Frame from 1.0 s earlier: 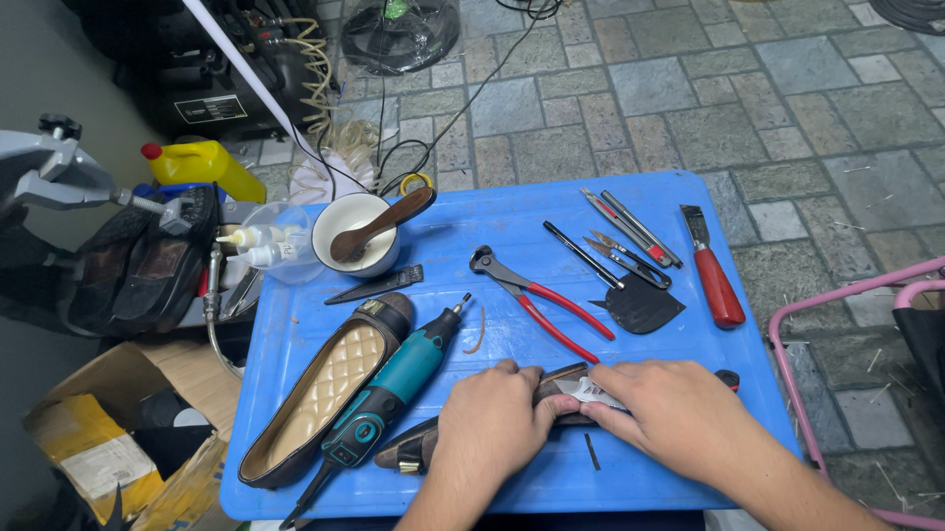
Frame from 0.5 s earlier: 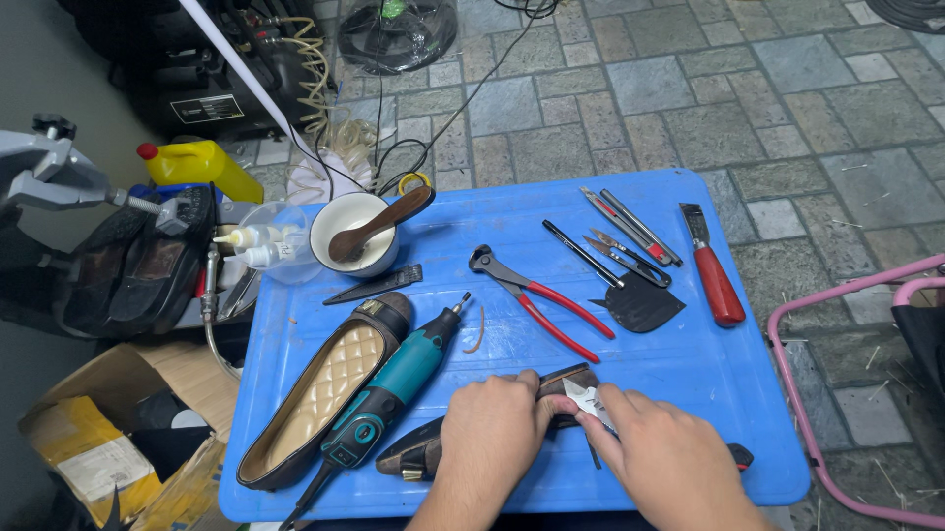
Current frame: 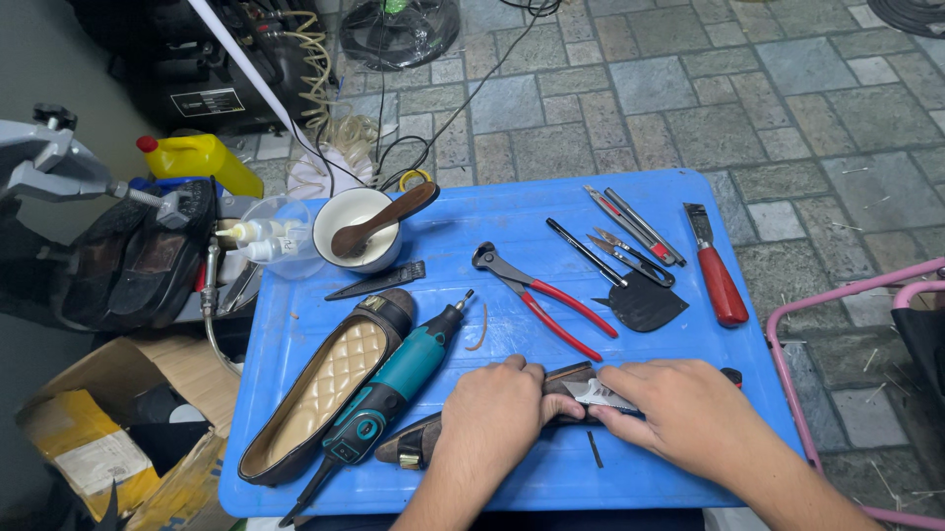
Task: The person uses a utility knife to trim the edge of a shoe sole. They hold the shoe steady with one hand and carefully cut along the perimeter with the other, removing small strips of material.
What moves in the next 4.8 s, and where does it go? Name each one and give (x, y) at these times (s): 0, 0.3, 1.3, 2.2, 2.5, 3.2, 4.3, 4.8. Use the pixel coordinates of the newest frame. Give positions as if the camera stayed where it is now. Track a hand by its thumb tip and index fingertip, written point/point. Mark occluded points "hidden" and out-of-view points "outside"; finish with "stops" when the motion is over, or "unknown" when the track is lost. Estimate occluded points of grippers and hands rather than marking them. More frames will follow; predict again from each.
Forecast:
utility knife with silver head and black handle: (605, 395) (604, 390) (591, 399) (599, 392) (598, 392) (590, 407) (612, 388) (606, 391)
left hand: (585, 411)/(527, 390) (584, 410)/(527, 388) (562, 390)/(523, 393) (576, 407)/(525, 401) (571, 394)/(526, 394) (562, 397)/(525, 400) (590, 393)/(537, 386) (587, 394)/(531, 394)
right hand: (597, 418)/(600, 381) (592, 410)/(601, 382) (582, 414)/(603, 390) (588, 416)/(597, 383) (580, 409)/(590, 380) (579, 422)/(603, 408) (606, 404)/(602, 377) (604, 409)/(607, 381)

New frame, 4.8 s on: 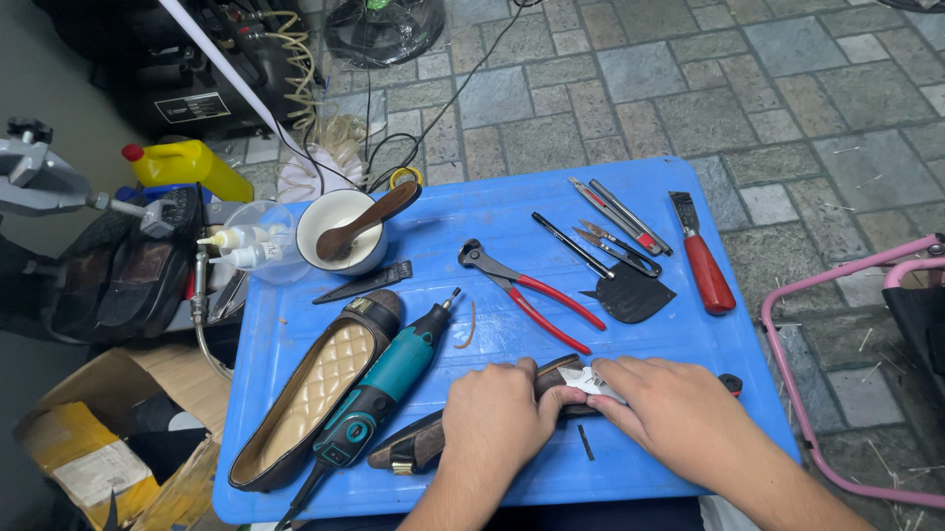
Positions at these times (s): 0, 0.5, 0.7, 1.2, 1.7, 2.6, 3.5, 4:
utility knife with silver head and black handle: (596, 385) (595, 390) (592, 393) (590, 393) (614, 401) (632, 392) (583, 406) (579, 406)
left hand: (577, 389)/(522, 390) (571, 388)/(522, 386) (571, 389)/(522, 387) (563, 389)/(522, 390) (584, 417)/(515, 402) (555, 417)/(503, 411) (559, 413)/(507, 411) (554, 404)/(507, 406)
right hand: (594, 404)/(597, 375) (590, 409)/(603, 378) (588, 413)/(603, 379) (588, 414)/(600, 375) (604, 416)/(597, 389) (615, 408)/(619, 389) (572, 426)/(593, 400) (573, 428)/(590, 393)

